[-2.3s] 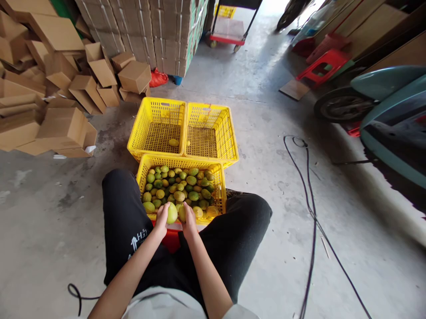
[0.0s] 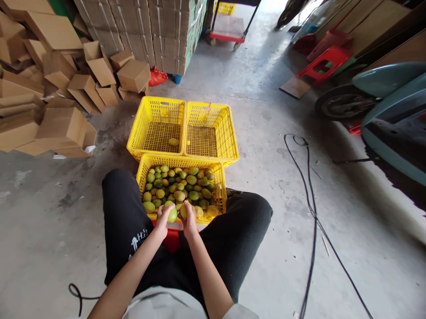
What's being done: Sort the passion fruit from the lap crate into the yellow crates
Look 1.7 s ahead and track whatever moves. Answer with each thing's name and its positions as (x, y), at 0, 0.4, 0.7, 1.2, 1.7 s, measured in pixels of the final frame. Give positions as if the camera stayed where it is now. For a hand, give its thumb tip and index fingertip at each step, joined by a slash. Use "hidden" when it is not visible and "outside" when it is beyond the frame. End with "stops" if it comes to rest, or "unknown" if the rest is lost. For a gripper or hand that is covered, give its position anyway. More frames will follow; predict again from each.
left hand: (176, 204)/(169, 204) (174, 203)/(174, 205) (166, 202)/(168, 203) (177, 203)/(171, 204) (166, 200)/(171, 201)

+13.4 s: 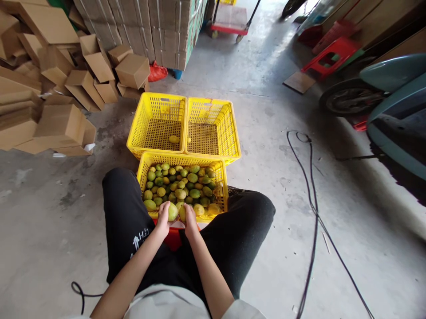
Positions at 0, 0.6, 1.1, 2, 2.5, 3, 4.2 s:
large green passion fruit: (172, 212) (172, 211) (171, 210) (164, 121) stops
yellowish oval passion fruit: (183, 213) (183, 212) (184, 214) (206, 124) stops
left hand: (170, 201)/(169, 202) (170, 201)/(168, 204) (167, 199)/(169, 202) (182, 213)/(179, 210) (183, 211)/(184, 204) (184, 214)/(182, 204) (180, 214)/(179, 198)
right hand: (184, 203)/(182, 206) (184, 202)/(183, 203) (186, 203)/(186, 206) (188, 205)/(190, 203) (188, 203)/(192, 204) (180, 189)/(183, 181) (180, 174)/(180, 177)

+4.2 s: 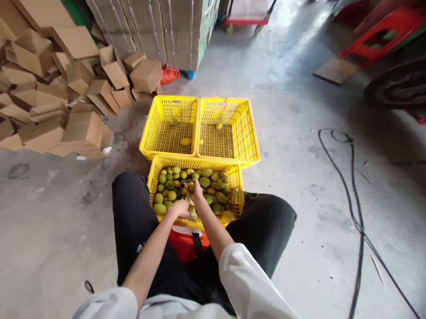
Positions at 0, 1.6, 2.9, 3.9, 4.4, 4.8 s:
large wrinkled yellow-green passion fruit: (191, 211) (173, 206) (177, 207) stops
small pale green passion fruit: (191, 186) (192, 201) (194, 203) (191, 199) (191, 199) (191, 196)
left hand: (190, 220)/(189, 203) (169, 196)/(170, 196) (173, 198)/(177, 199) (171, 199)/(172, 193) (173, 197)/(175, 196) (175, 196)/(174, 195)
right hand: (191, 178)/(191, 181) (196, 195)/(193, 193) (195, 197)/(194, 195) (197, 198)/(192, 192) (191, 197)/(193, 191) (195, 196)/(192, 191)

